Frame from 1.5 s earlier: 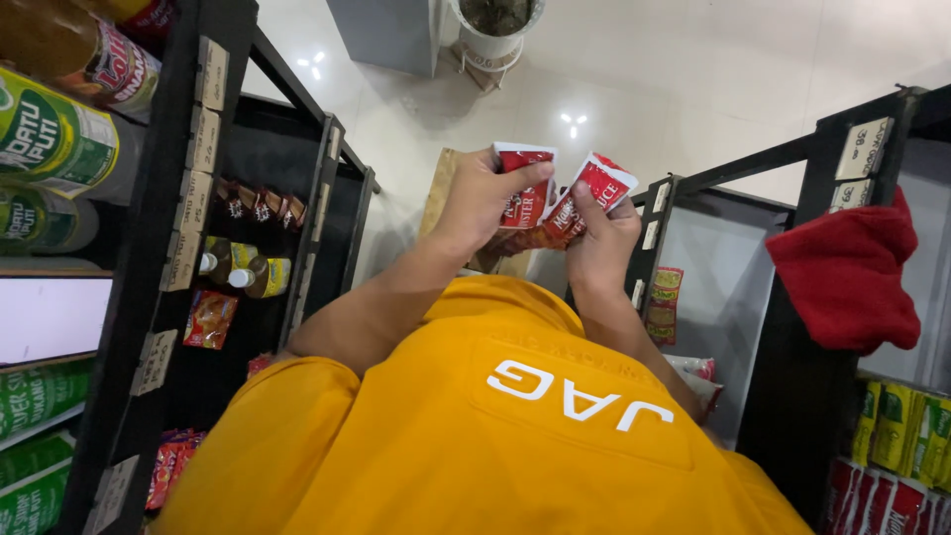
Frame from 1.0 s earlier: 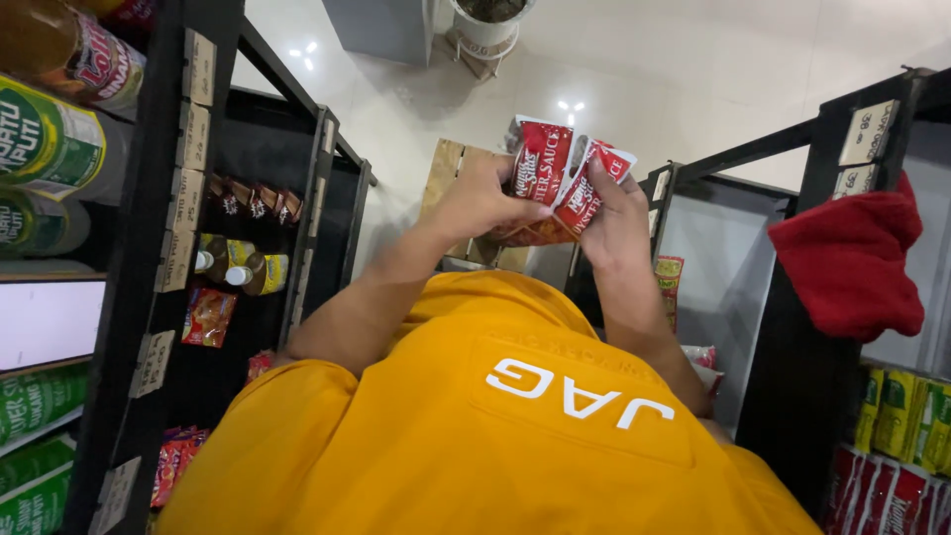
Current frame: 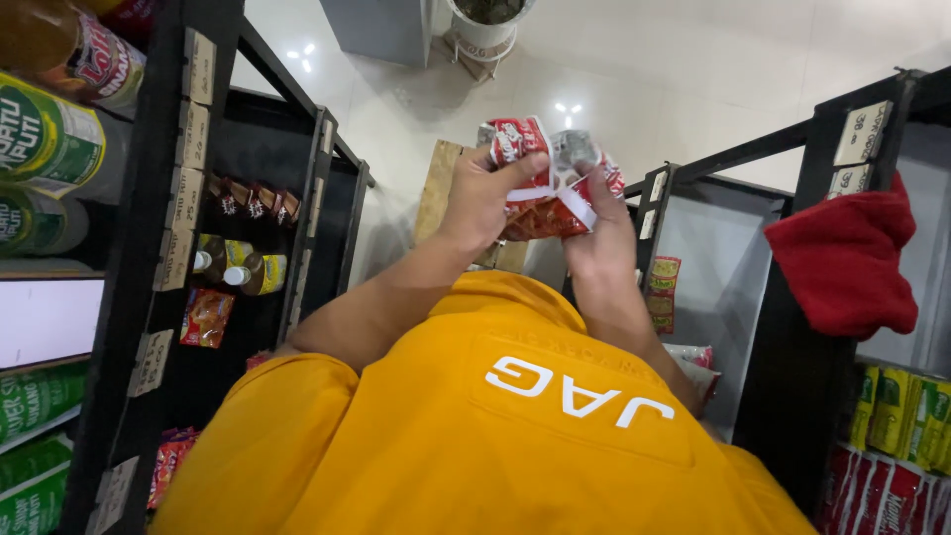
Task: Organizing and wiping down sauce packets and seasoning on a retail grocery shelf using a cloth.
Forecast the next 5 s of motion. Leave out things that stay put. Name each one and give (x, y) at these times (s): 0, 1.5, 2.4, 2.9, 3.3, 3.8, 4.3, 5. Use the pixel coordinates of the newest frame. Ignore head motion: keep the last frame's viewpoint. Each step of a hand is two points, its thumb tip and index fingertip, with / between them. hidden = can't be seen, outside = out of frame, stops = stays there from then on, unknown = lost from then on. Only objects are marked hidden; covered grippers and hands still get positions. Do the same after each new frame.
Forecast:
strip of red oyster sauce sachets: (550, 186) (573, 201) (582, 225) (593, 226) (610, 220) (569, 245) (586, 242) (583, 244)
left hand: (552, 166)/(538, 159) (530, 192)/(496, 218) (559, 239)/(564, 228) (572, 237)/(576, 226) (580, 225)/(581, 222) (546, 272)/(544, 257) (559, 256)/(560, 244) (549, 272)/(544, 262)
right hand: (596, 170)/(582, 168) (563, 216)/(586, 192) (573, 251)/(590, 228) (576, 240)/(594, 229) (587, 228)/(606, 220) (558, 287)/(568, 251) (559, 269)/(579, 244) (568, 274)/(585, 246)

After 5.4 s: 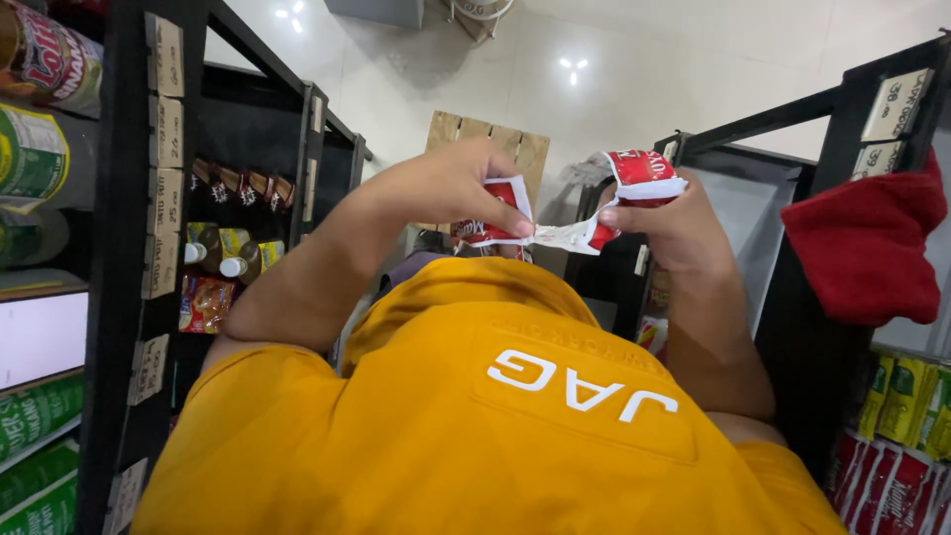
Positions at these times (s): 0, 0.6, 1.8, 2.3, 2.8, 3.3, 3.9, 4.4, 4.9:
strip of red oyster sauce sachets: (617, 193) (571, 221) (623, 158) (595, 172) (524, 210) (528, 200) (527, 202) (522, 199) (523, 207)
red oyster sauce sachet: hidden (487, 158) (455, 171) (470, 190) (463, 194) (538, 248) (492, 260) (484, 261) (470, 273)
left hand: (520, 232)/(522, 218) (504, 161)/(505, 151) (423, 147)/(424, 136) (441, 162)/(444, 153) (465, 177)/(469, 174) (531, 266)/(574, 236) (535, 260)/(538, 248) (534, 263)/(532, 254) (528, 287)/(522, 273)
right hand: (599, 223)/(613, 201) (591, 229)/(607, 212) (737, 98)/(757, 67) (636, 162)/(660, 119) (523, 250)/(534, 244) (532, 290)/(543, 276) (548, 258)/(547, 251) (546, 305)/(544, 282) (544, 291)/(556, 282)

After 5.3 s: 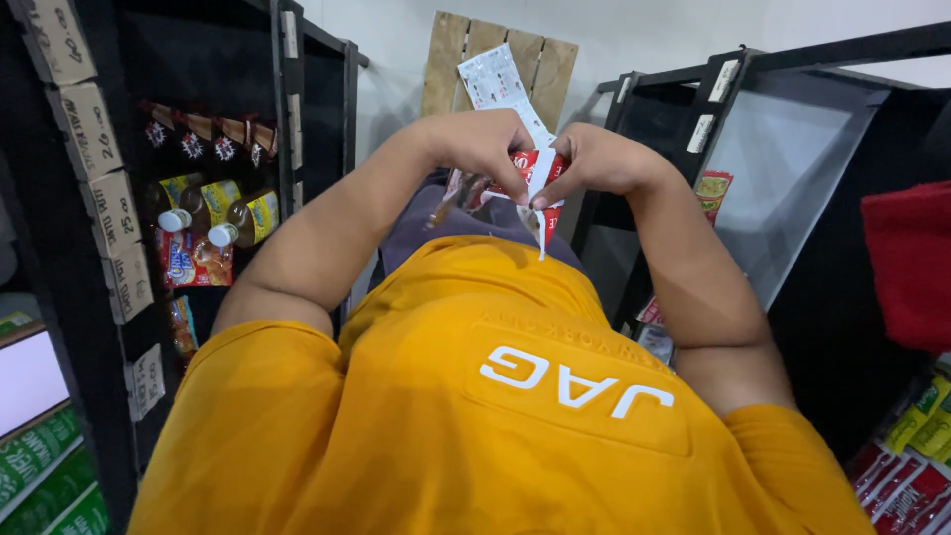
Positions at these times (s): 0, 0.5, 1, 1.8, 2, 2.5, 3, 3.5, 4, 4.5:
strip of red oyster sauce sachets: (505, 101) (503, 108) (509, 100) (514, 113) (514, 115) (517, 116) (518, 113) (554, 161) (532, 93) (504, 37)
red oyster sauce sachet: (458, 196) (449, 192) (453, 187) (487, 199) (493, 209) (503, 213) (506, 212) (483, 192) (477, 137) (449, 122)
left hand: (522, 206)/(511, 190) (524, 212)/(511, 196) (520, 226)/(509, 211) (530, 222)/(519, 214) (528, 226)/(516, 217) (543, 204)/(526, 201) (524, 216)/(527, 218) (505, 178)/(515, 181) (490, 109)/(489, 116) (456, 95)/(457, 102)
right hand: (543, 206)/(543, 190) (542, 211)/(540, 196) (534, 219)/(536, 207) (546, 212)/(542, 214) (554, 223)/(544, 224) (561, 209)/(559, 210) (550, 213)/(547, 215) (595, 176)/(591, 185) (573, 34)/(567, 41) (509, 51)/(511, 36)

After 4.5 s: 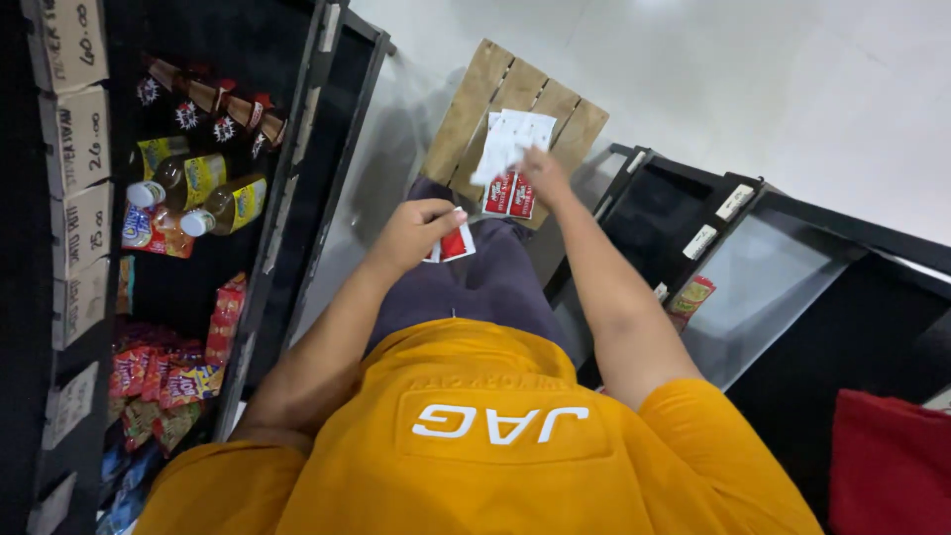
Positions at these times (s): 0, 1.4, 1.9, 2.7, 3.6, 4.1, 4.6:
strip of red oyster sauce sachets: (513, 160) (512, 323) stops
red oyster sauce sachet: (450, 241) (552, 375) (586, 454) (658, 513) outside outside (622, 526)
red oyster sauce sachet: hidden (600, 474) outside outside outside outside outside
left hand: (460, 221)/(460, 223) (579, 441)/(608, 412) outside/(640, 533) outside outside outside outside
right hand: (517, 166)/(521, 150) (578, 439)/(589, 430) (619, 529)/(627, 507) outside (695, 522)/outside outside outside

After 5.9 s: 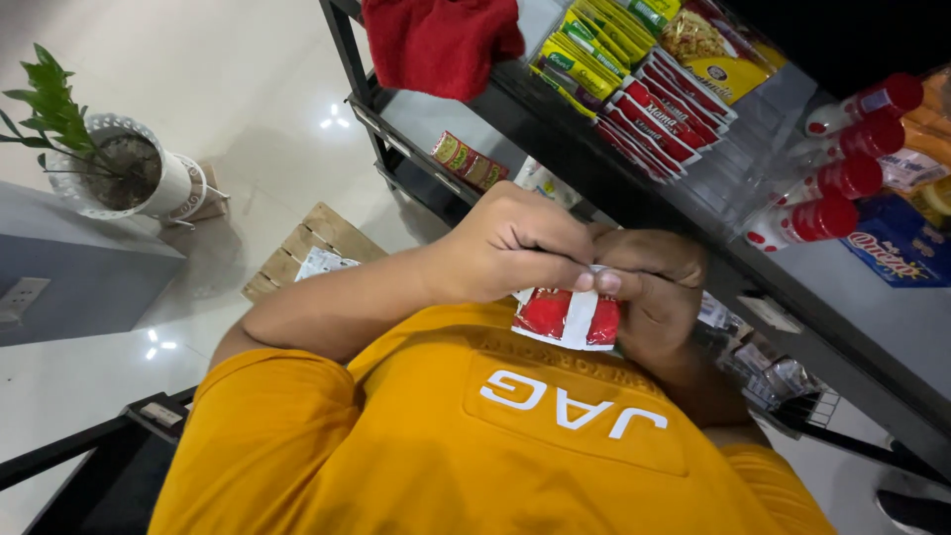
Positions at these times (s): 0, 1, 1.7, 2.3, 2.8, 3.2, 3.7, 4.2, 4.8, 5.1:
red oyster sauce sachet: (547, 312) (531, 340) (550, 329) (560, 316) (559, 298) (522, 288) (554, 293) (522, 294) (495, 244) (564, 212)
red oyster sauce sachet: (600, 320) (598, 350) (620, 329) (620, 319) (619, 298) (618, 307) (620, 309) (614, 311) (677, 309) (645, 286)
left hand: (591, 282)/(596, 271) (568, 331)/(571, 320) (592, 314)/(594, 300) (597, 296)/(598, 280) (602, 275)/(605, 256) (574, 304)/(559, 298) (596, 303)/(578, 299) (550, 341)/(548, 312) (530, 270)/(517, 245) (579, 199)/(583, 171)
right hand: (593, 278)/(594, 292) (576, 320)/(600, 326) (693, 266)/(630, 279) (597, 318)/(618, 294) (606, 300)/(621, 285) (584, 341)/(606, 318) (594, 314)/(604, 297) (583, 359)/(598, 313) (652, 312)/(656, 290) (602, 268)/(629, 210)

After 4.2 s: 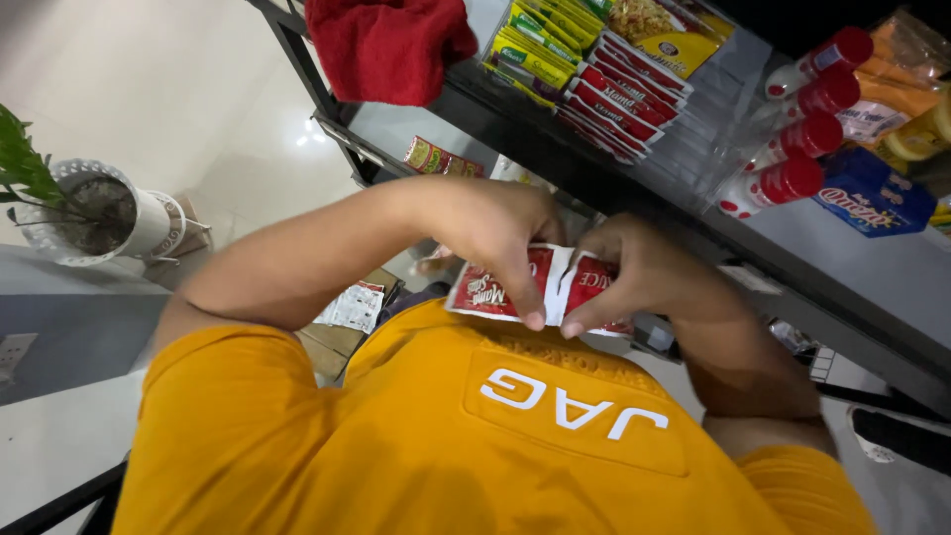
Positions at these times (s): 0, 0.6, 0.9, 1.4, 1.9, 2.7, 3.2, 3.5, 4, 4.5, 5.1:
red oyster sauce sachet: (502, 287) (467, 240) (533, 200) (628, 151) (649, 107) (619, 121) (616, 124) (625, 122) (619, 113) (617, 106) (611, 97)
red oyster sauce sachet: (594, 293) (658, 284) (626, 264) (677, 198) (685, 160) (666, 175) (655, 184) hidden hidden hidden (732, 148)
left hand: (531, 331)/(529, 301) (504, 262)/(490, 238) (546, 186)/(547, 157) (584, 149)/(602, 121) (590, 139)/(611, 89) (586, 124)/(602, 101) (583, 116)/(578, 116) (590, 110)/(603, 86) (581, 150)/(584, 134) (585, 139)/(585, 122) (588, 143)/(592, 123)
right hand: (570, 344)/(581, 297) (634, 289)/(636, 267) (581, 251)/(602, 191) (667, 179)/(667, 163) (669, 129)/(679, 118) (649, 136)/(643, 129) (634, 141)/(636, 129) (633, 161)/(651, 120) (632, 139)/(640, 106) (633, 127)/(646, 95) (644, 103)/(636, 96)

